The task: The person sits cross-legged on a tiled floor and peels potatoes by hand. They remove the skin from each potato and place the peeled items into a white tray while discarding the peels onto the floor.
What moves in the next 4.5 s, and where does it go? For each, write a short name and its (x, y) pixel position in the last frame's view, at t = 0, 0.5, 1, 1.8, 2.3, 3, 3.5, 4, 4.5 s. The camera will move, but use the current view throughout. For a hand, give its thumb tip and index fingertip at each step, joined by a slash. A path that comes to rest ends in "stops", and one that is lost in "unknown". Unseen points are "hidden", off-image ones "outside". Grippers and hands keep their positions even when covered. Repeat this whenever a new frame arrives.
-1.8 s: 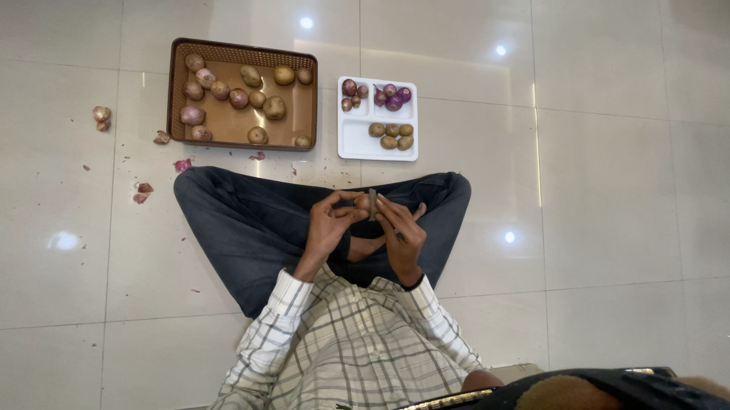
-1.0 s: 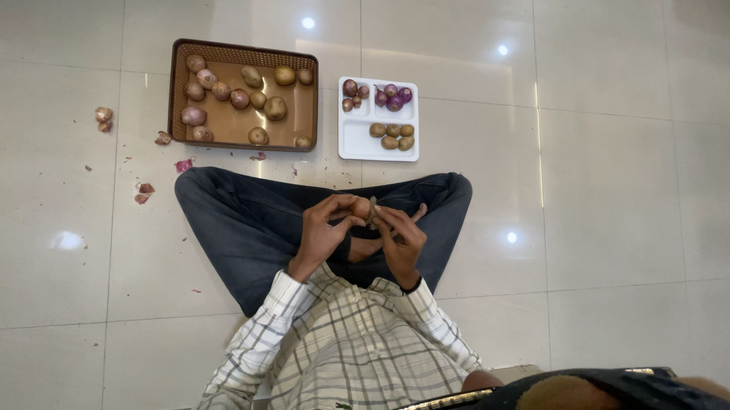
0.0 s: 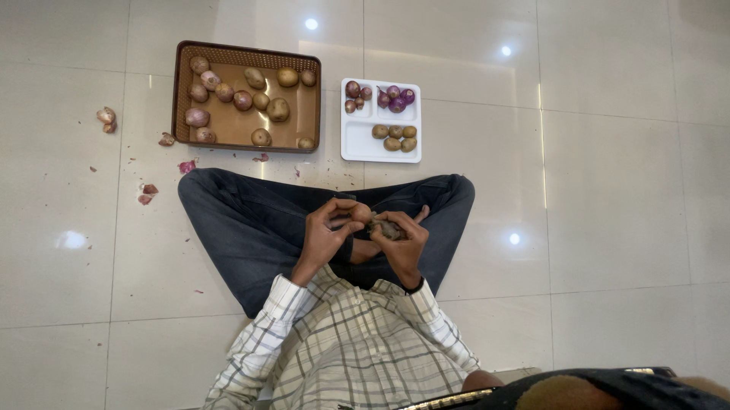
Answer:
small brown potato: (360, 214) (367, 206) (365, 205) (361, 209) (367, 209) (376, 232) (371, 220) (365, 210) (363, 217)
grey-brown cloth scrap: (388, 229) (385, 216) (377, 206) (369, 206) (377, 208) (383, 225) (380, 215) (372, 204) (370, 211)
left hand: (362, 223)/(358, 205) (368, 218)/(350, 189) (369, 211)/(351, 208) (358, 212)/(358, 189) (361, 215)/(360, 195) (360, 232)/(371, 207) (367, 226)/(361, 203) (368, 220)/(365, 197) (361, 214)/(364, 217)
right hand: (378, 224)/(381, 216) (381, 219)/(386, 205) (374, 220)/(380, 207) (372, 220)/(374, 210) (383, 218)/(383, 203) (368, 235)/(368, 217) (374, 226)/(370, 208) (378, 220)/(377, 201) (378, 217)/(374, 199)

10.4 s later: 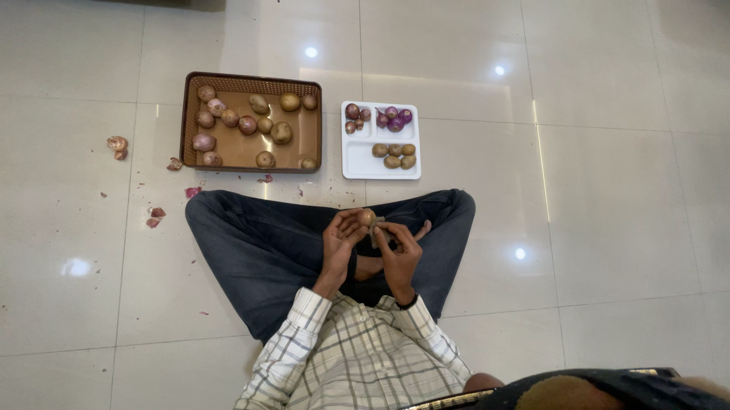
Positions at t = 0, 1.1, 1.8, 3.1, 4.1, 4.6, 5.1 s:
small brown potato: (365, 218) (368, 231) (378, 226) (405, 236) (399, 244) (400, 251) (405, 240)
left hand: (367, 229)/(362, 211) (361, 237)/(367, 220) (372, 236)/(377, 212) (361, 221)/(364, 215) (380, 235)/(375, 221) (378, 244)/(380, 223) (357, 219)/(355, 216)
right hand: (375, 230)/(380, 223) (382, 229)/(384, 221) (381, 237)/(373, 216) (388, 231)/(388, 221) (392, 229)/(383, 227) (397, 225)/(387, 241) (402, 216)/(395, 222)

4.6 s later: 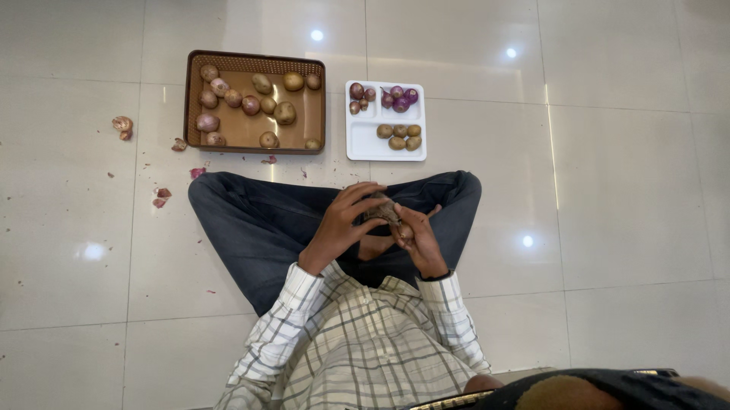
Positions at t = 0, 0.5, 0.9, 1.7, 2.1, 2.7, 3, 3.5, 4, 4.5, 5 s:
small brown potato: (405, 232) (410, 221) (412, 223) (418, 215) (416, 212) (420, 209) (421, 208) (422, 205) (422, 209) (420, 203) (387, 206)
left hand: (382, 224)/(385, 203) (361, 198)/(359, 196) (376, 195)/(378, 192) (377, 219)/(380, 209) (376, 223)/(379, 208) (377, 221)/(381, 206) (377, 229)/(376, 183) (375, 208)/(377, 196) (365, 206)/(378, 195) (373, 205)/(373, 190) (371, 210)/(374, 189)
right hand: (402, 206)/(392, 221) (408, 196)/(400, 202) (407, 200)/(398, 200) (388, 214)/(387, 204) (388, 216)/(388, 208) (391, 214)/(393, 201) (393, 210)/(393, 203) (393, 207)/(394, 186) (402, 210)/(395, 203) (404, 209)/(403, 183) (383, 214)/(388, 193)

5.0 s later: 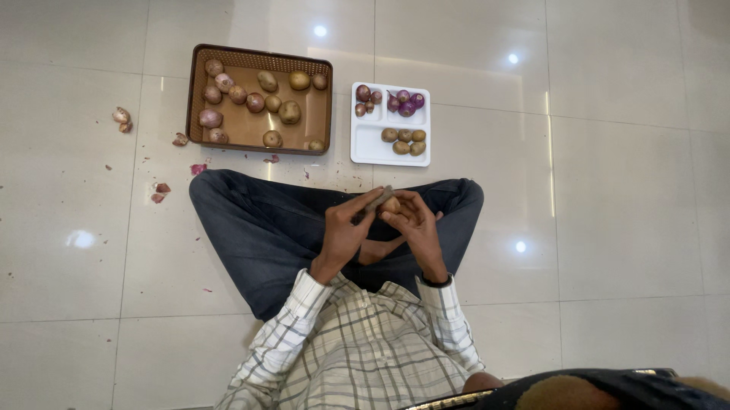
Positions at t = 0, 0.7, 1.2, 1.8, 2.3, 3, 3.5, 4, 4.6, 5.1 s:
small brown potato: (390, 206) (391, 200) (382, 210) (386, 200) (384, 205) (380, 214) (376, 216) (382, 205) (382, 215) (381, 211)
left hand: (375, 210)/(379, 188) (378, 214)/(386, 195) (370, 213)/(374, 191) (364, 211)/(365, 190) (354, 197)/(371, 192) (359, 206)/(367, 198) (353, 205)/(363, 194) (369, 205)/(371, 187) (370, 220)/(379, 195) (371, 219)/(374, 192)
right hand: (386, 214)/(391, 194) (388, 210)/(394, 187) (383, 219)/(381, 197) (397, 203)/(386, 190) (385, 219)/(386, 194) (385, 219)/(379, 206) (387, 219)/(374, 206) (383, 216)/(387, 192) (394, 211)/(377, 216) (377, 220)/(386, 205)

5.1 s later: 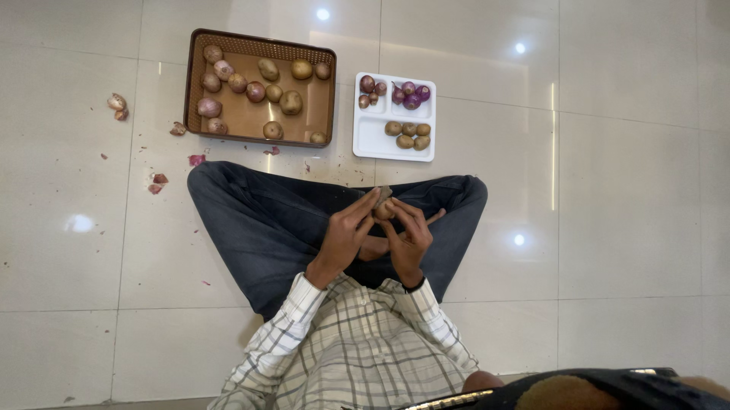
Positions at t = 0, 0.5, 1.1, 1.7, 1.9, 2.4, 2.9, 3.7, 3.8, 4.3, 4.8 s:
grey-brown cloth scrap: (381, 197) (389, 199) (367, 192) (394, 195) (388, 192) (390, 194) (381, 192) (381, 195) (385, 195) (376, 200) (375, 202)
left hand: (375, 216)/(379, 188) (375, 217)/(386, 194) (367, 199)/(370, 178) (383, 213)/(393, 189) (379, 213)/(388, 186) (379, 212)/(388, 189) (372, 205)/(378, 184) (373, 216)/(380, 190) stops
right hand: (381, 217)/(390, 202) (399, 208)/(383, 211) (396, 209)/(394, 190) (391, 210)/(401, 191) (393, 212)/(396, 193) (404, 203)/(398, 188) (391, 204)/(388, 187) (382, 212)/(383, 192) (387, 210)/(389, 190) (384, 212)/(385, 192) (386, 204)/(388, 189)

